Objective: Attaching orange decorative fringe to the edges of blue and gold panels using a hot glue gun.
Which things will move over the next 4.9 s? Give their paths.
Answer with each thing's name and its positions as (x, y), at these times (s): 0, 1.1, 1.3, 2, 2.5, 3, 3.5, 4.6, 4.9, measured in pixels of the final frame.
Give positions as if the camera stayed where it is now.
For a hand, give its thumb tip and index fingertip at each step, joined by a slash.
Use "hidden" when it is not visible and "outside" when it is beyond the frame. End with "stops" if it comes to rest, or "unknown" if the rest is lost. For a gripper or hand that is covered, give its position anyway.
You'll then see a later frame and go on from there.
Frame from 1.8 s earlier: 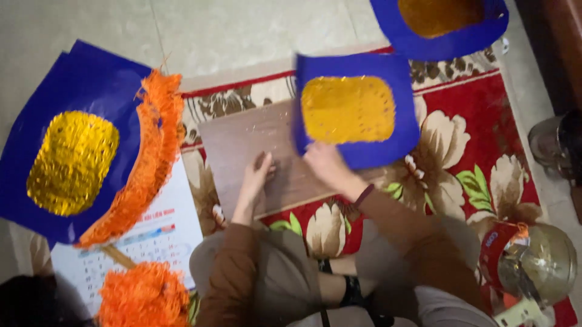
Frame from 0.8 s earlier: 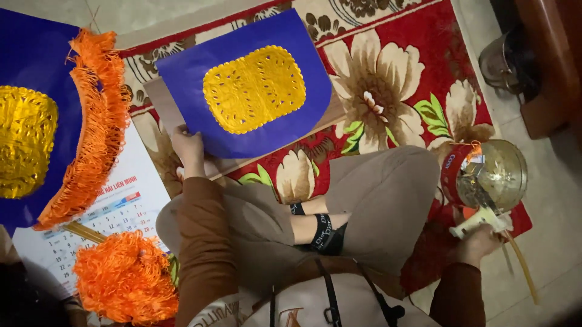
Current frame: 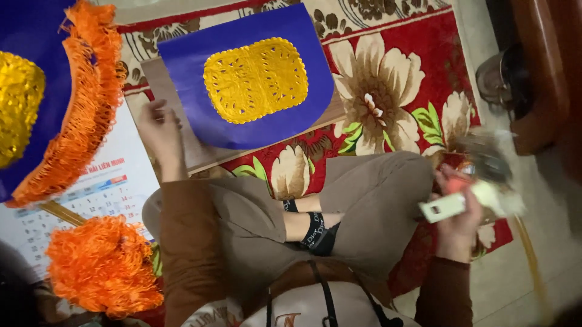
white hot glue gun: (482, 193) (334, 113) (332, 113) (327, 126) (339, 119) (338, 114) (322, 134) (264, 148) (256, 148)
small white and blue paper scrap: hidden hidden hidden (311, 103) (307, 106) (304, 109) (301, 112) (238, 134) (229, 136)
left hand: (168, 112)/(163, 102) (173, 124)/(171, 122) (175, 123)/(172, 121) (170, 121)/(167, 120) (171, 119)/(168, 119) (170, 118)/(168, 118) (171, 117)/(170, 117) (169, 119)/(167, 117) (164, 119)/(165, 118)
right hand: (465, 186)/(459, 172) (334, 129)/(338, 130) (335, 128)/(338, 132) (334, 144)/(338, 137) (343, 136)/(349, 129) (343, 129)/(347, 127) (328, 150)/(332, 145) (277, 166)/(282, 150) (269, 165)/(274, 152)

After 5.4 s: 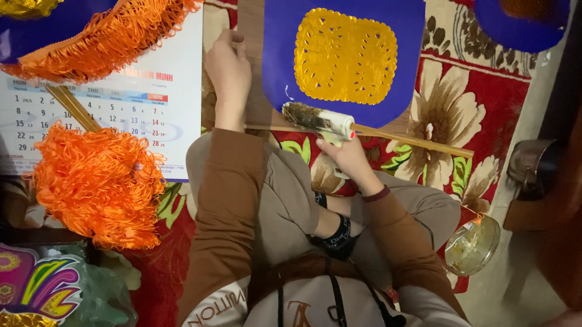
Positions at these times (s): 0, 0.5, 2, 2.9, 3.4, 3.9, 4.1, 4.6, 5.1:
white hot glue gun: (328, 122) (373, 128) (468, 250) (552, 287) stops
small white and blue paper scrap: (287, 92) (334, 81) (506, 221) (485, 222) (471, 208) (452, 193) (454, 193) (447, 187) (490, 211)
left hand: (239, 49)/(241, 40) (241, 53)/(245, 41) (504, 209)/(502, 211) (444, 206)/(444, 200) (445, 197)/(442, 187) (436, 185)/(432, 185) (439, 185)/(435, 186) (433, 180)/(428, 182) (440, 183)/(435, 184)
right hand: (319, 143)/(325, 132) (357, 147)/(349, 141) (443, 264)/(458, 258) (490, 221)/(496, 218) (475, 206)/(478, 203) (470, 205)/(474, 203) (468, 205)/(473, 202) (463, 199)/(462, 196) (495, 213)/(489, 214)

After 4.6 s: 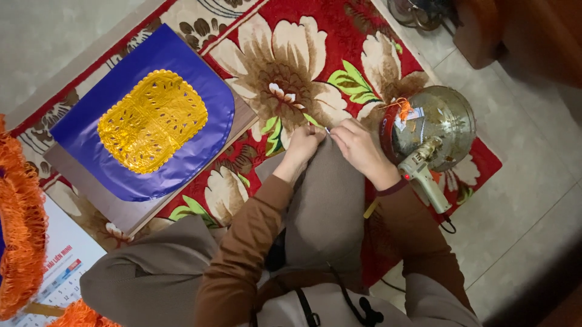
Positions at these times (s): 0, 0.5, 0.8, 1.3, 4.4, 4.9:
orange fringe strip: hidden hidden hidden hidden (96, 313) outside
small white and blue paper scrap: (327, 131) (387, 110) (388, 124) (382, 128) hidden hidden
left hand: (324, 132)/(325, 135) (324, 131)/(327, 133) (339, 137)/(334, 131) (298, 105)/(301, 107) (102, 314)/(108, 318) outside
right hand: (334, 134)/(331, 133) (393, 106)/(390, 113) (394, 121)/(397, 119) (388, 126)/(384, 133) unknown

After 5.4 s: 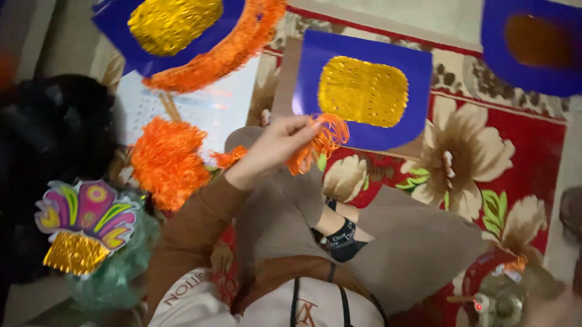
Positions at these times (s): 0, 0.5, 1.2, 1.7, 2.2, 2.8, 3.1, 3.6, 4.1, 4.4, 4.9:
orange fringe strip: (305, 154) (344, 199) (338, 199) (305, 185) (365, 199) (375, 177) (371, 175) (373, 171) (375, 174) (373, 175) (367, 170)
left hand: (317, 128)/(321, 140) (370, 174)/(375, 179) (365, 183)/(360, 179) (360, 197)/(359, 195) (388, 198)/(383, 200) (380, 171)/(377, 174) (378, 166)/(371, 167) (372, 166)/(366, 165) (371, 169)/(363, 165) (370, 170)/(357, 168) (345, 161)/(341, 164)
right hand: (529, 278)/(559, 275) (394, 207)/(388, 207) (374, 190)/(372, 185) (404, 196)/(405, 193) (426, 183)/(425, 181) (416, 158)/(415, 159) (417, 155)/(418, 154) (429, 155)/(424, 146) (392, 173)/(380, 163) (390, 177)/(379, 162) (386, 174)/(377, 153)

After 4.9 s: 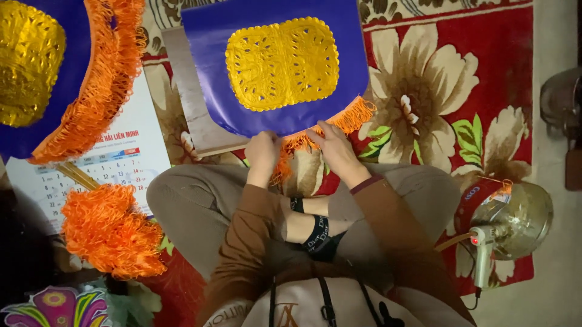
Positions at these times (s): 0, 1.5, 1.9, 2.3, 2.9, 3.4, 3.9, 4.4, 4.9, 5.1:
orange fringe strip: (305, 143) (306, 142) (304, 145) (305, 144) (305, 144) (303, 148) (304, 145) (303, 146) (297, 146) (290, 145)
left hand: (279, 140)/(277, 143) (232, 144)/(232, 143) (233, 141)/(232, 138) (225, 138)/(233, 139) (221, 140)/(221, 138) (217, 133)/(208, 131) (218, 135)/(220, 138) (214, 128)/(212, 129) (205, 112)/(207, 115) (195, 101)/(199, 100)
right hand: (323, 144)/(306, 123) (288, 150)/(267, 142) (264, 156)/(253, 146) (261, 156)/(251, 143) (251, 147)/(236, 137) (232, 134)/(240, 135) (247, 135)/(225, 130) (238, 133)/(232, 133) (238, 138)/(229, 135) (263, 162)/(258, 155)

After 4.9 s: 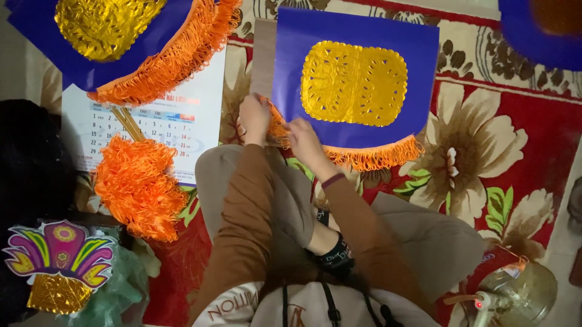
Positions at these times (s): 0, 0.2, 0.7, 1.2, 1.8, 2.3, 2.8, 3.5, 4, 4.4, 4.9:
blue panel with gold foil center: (354, 84) (354, 84) (354, 84) (354, 84) (363, 89) (389, 99) (418, 105) stops
white hot glue gun: (489, 302) (489, 302) (502, 303) (513, 305) (506, 299) outside (479, 213) (395, 150) (404, 146) (460, 140) (437, 165)
orange fringe strip: (341, 158) (336, 155) (334, 151) (334, 151) (340, 165) (356, 171) (379, 191) stops
left hand: (263, 99)/(262, 102) (259, 87)/(263, 87) (234, 66)/(243, 64) (266, 87)/(267, 95) (288, 108)/(288, 106) (273, 118)/(273, 110) (281, 101)/(288, 96) (397, 156)/(385, 144) (386, 153)/(385, 124) (312, 74)/(299, 70) (287, 103)/(281, 98)
right hand: (290, 134)/(283, 129) (312, 166)/(309, 157) (494, 291)/(499, 284) (517, 312)/(509, 300) (523, 299)/(524, 304) outside (468, 241)/(466, 225) (380, 183)/(383, 188) (412, 180)/(433, 149) (427, 165)/(433, 168) (411, 180)/(410, 193)

